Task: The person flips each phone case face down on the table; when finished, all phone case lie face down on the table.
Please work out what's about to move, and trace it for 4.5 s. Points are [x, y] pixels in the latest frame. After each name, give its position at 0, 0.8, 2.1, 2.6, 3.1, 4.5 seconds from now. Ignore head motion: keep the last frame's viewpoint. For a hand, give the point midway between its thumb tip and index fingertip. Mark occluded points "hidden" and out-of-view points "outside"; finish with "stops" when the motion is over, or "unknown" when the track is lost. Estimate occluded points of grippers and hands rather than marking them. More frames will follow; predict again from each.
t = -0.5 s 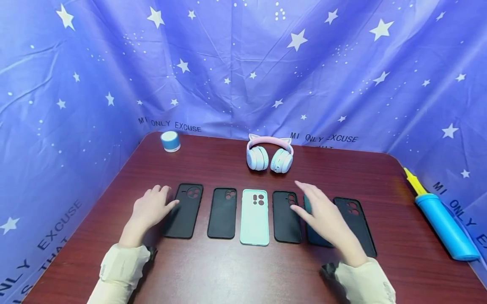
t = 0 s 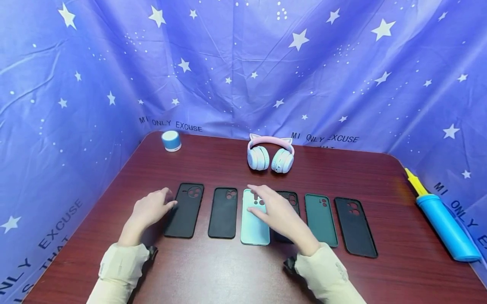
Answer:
right hand: [251, 198] [208, 205] [195, 211] [195, 208] [189, 207] [188, 202]

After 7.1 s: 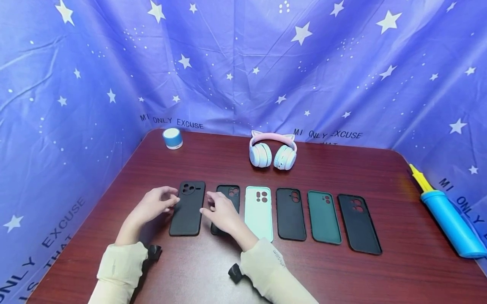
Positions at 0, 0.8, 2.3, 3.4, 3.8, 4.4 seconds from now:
left hand: [181, 198] [210, 194] [213, 196] [218, 193] [220, 196] [218, 202]
right hand: [206, 201] [237, 201] [232, 202] [226, 202] [225, 201] [231, 201]

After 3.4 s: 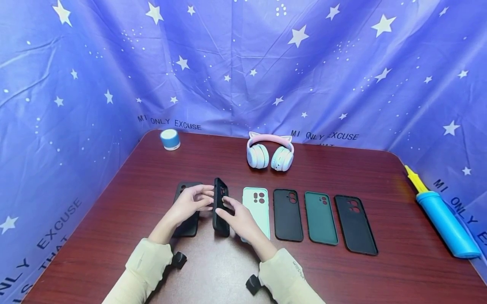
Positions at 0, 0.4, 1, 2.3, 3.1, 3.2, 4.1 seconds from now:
left hand: [215, 194] [217, 197] [215, 202] [211, 199] [235, 197] [240, 199] [247, 198]
right hand: [223, 203] [222, 202] [229, 202] [233, 205] [259, 199] [262, 200] [267, 201]

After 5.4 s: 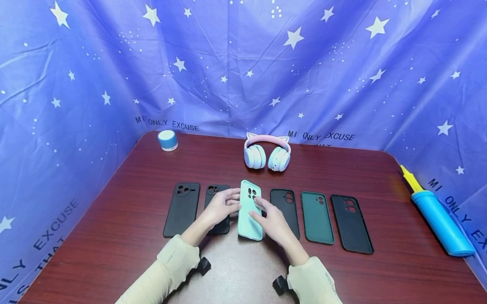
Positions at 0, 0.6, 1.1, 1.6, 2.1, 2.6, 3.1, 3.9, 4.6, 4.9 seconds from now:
left hand: [245, 197] [250, 198] [251, 203] [246, 203] [244, 202] [244, 202] [244, 202] [259, 193] [281, 202] [280, 200]
right hand: [256, 204] [255, 200] [256, 200] [264, 200] [265, 203] [263, 204] [262, 205] [286, 198] [298, 201] [297, 201]

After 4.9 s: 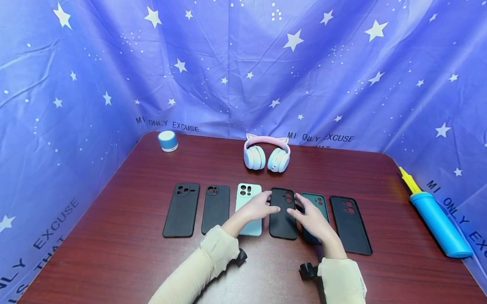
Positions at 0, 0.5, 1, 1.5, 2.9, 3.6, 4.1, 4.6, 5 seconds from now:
left hand: [279, 200] [276, 198] [275, 200] [280, 197] [281, 202] [277, 199] [278, 201] [280, 199] [295, 193]
right hand: [297, 201] [296, 200] [296, 197] [292, 200] [294, 196] [297, 203] [296, 205] [298, 201] [313, 195]

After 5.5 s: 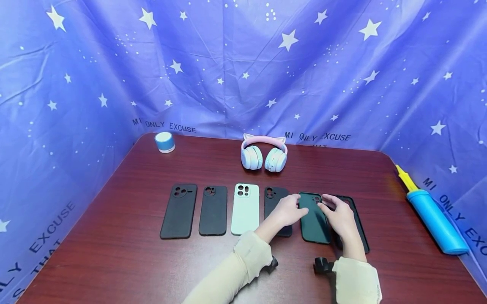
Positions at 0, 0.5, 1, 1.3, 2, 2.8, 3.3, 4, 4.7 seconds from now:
left hand: [308, 202] [310, 206] [307, 203] [305, 203] [309, 200] [310, 204] [308, 206] [307, 204] [319, 200]
right hand: [325, 200] [327, 202] [326, 201] [324, 201] [316, 201] [317, 198] [326, 199] [325, 206] [341, 201]

